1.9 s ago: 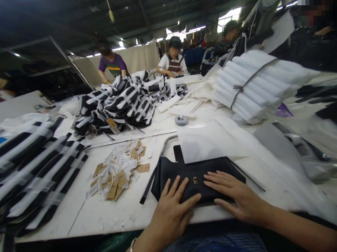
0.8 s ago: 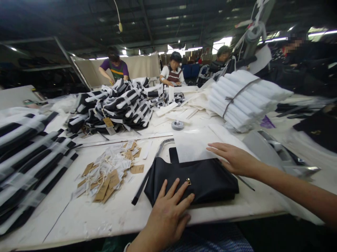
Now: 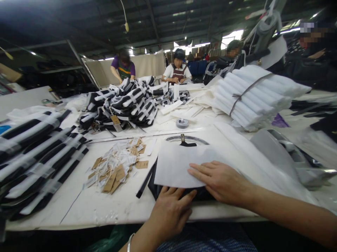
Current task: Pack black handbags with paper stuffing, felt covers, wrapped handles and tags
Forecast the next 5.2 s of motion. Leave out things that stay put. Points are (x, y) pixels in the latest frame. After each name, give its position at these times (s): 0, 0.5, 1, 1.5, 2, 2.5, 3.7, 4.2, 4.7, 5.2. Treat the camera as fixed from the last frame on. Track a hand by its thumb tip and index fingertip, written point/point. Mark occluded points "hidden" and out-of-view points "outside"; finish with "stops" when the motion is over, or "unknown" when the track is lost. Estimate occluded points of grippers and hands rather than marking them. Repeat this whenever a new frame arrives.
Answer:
black handbag: (191, 182) (191, 182) (191, 182) (191, 182) (191, 182) (191, 182) (191, 182) (190, 171) (190, 173) (190, 167)
thin white felt cover sheet: (190, 166) (193, 172) (194, 171) (193, 171) (188, 170) (188, 168) (188, 156) (185, 142) (185, 147) (187, 146)
left hand: (191, 212)/(197, 192) (189, 212)/(196, 192) (191, 205)/(197, 196) (184, 188)/(188, 175) (184, 189)/(189, 179) (184, 189)/(189, 179) (171, 178)/(180, 177) (180, 158)/(177, 154) (180, 154)/(180, 154) (182, 160)/(184, 163)
right hand: (208, 180)/(190, 170) (203, 189)/(186, 177) (197, 190)/(185, 177) (202, 180)/(189, 173) (205, 180)/(191, 178) (206, 183)/(190, 180) (205, 187)/(194, 171) (200, 158)/(193, 151) (198, 156)/(190, 152) (199, 167)/(190, 156)

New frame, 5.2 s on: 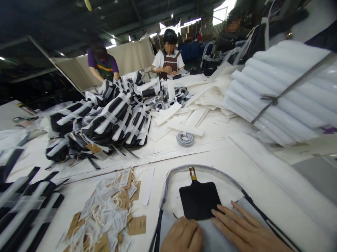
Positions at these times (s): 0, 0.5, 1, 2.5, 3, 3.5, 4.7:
black handbag: (211, 231) outside outside outside outside outside outside
thin white felt cover sheet: (211, 237) outside outside stops
white foam strip: (185, 129) (185, 129) (185, 129) (185, 129) (183, 129) hidden outside
left hand: (199, 237)/(202, 232) outside outside outside unknown
right hand: (232, 249)/(212, 223) (220, 227)/(207, 202) (218, 241)/(201, 232) outside (194, 139)/(191, 132) unknown

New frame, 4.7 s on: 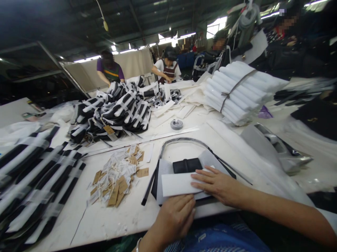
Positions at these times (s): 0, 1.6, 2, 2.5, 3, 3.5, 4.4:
black handbag: (192, 178) (192, 178) (193, 180) (191, 181) (190, 180) (191, 179) (185, 179)
thin white felt cover sheet: (194, 176) (194, 176) (196, 175) (194, 177) (191, 177) (192, 177) (185, 175)
white foam strip: (189, 183) (189, 182) (191, 176) (189, 177) (188, 179) (189, 181) (183, 177)
white foam strip: hidden (265, 115) (216, 224) (208, 203) (201, 197) (208, 197) (208, 187)
left hand: (192, 211)/(198, 201) (182, 190)/(197, 182) (183, 189)/(197, 177) (191, 196)/(198, 177) (188, 190)/(198, 179) (192, 189)/(205, 178) (199, 193)/(199, 175)
right hand: (210, 189)/(192, 185) (283, 122)/(279, 130) (277, 216)/(267, 206) (238, 191)/(228, 189) (227, 184)/(213, 179) (244, 188)/(237, 180) (222, 174)/(215, 170)

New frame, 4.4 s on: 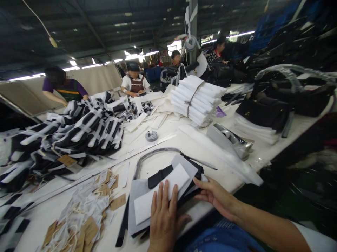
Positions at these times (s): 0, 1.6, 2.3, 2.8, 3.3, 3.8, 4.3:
black handbag: (163, 195) (157, 185) (163, 182) stops
thin white felt cover sheet: (162, 190) (153, 181) (160, 178) (165, 183) (164, 181) stops
white foam strip: (162, 193) (150, 186) (158, 183) (166, 188) stops
white foam strip: (185, 195) (175, 183) (182, 181) hidden hidden hidden hidden
translucent wrapping band: hidden (230, 211) (210, 204) (197, 199) (171, 156) (171, 150) (170, 153)
left hand: (180, 204)/(176, 186) (158, 196)/(160, 177) (165, 192)/(171, 176) (177, 194)/(180, 182) stops
right hand: (194, 178)/(190, 175) (206, 189)/(203, 186) unknown

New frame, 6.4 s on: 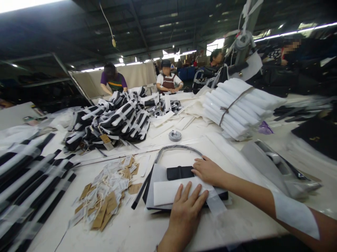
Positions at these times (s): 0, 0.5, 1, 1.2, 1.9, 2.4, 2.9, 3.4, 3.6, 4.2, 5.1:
translucent wrapping band: (213, 200) (213, 198) (214, 206) (211, 200) (222, 233) (228, 242) (214, 202) (221, 211) (225, 224) (229, 242) (209, 188)
left hand: (202, 204)/(208, 192) (201, 205)/(208, 192) (199, 205)/(208, 191) (201, 206)/(208, 191) (199, 204)/(207, 191) (201, 204)/(208, 190) (203, 205)/(208, 191) (204, 207)/(213, 197) (205, 208)/(213, 198) (203, 206)/(213, 199) (206, 204)/(210, 199)
right hand: (192, 170)/(192, 171) (224, 206)/(215, 190) (239, 227)/(225, 216) (238, 246)/(225, 226) outside (241, 242)/(226, 236) (233, 215)/(221, 213) (234, 221)/(220, 211) (238, 235)/(225, 231) outside (203, 179)/(206, 182)

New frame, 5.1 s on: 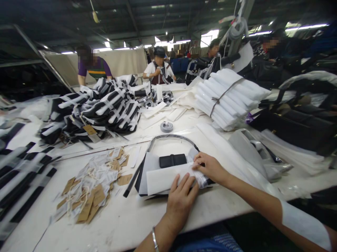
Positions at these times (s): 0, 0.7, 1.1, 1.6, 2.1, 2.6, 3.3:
piece of clear tape: hidden hidden hidden (269, 151) (283, 138) (297, 182) (252, 177)
left hand: (195, 190)/(199, 185) (195, 187)/(198, 180) (188, 186)/(198, 179) (185, 187)/(198, 179) (185, 188)/(198, 179) (185, 189)/(198, 179) (190, 187)/(199, 180)
right hand: (193, 167)/(195, 170) (190, 160)/(192, 156) (223, 153)/(221, 152) (270, 147)/(270, 155) (293, 140)/(286, 149) (306, 177)/(298, 180) (242, 180)/(241, 182)

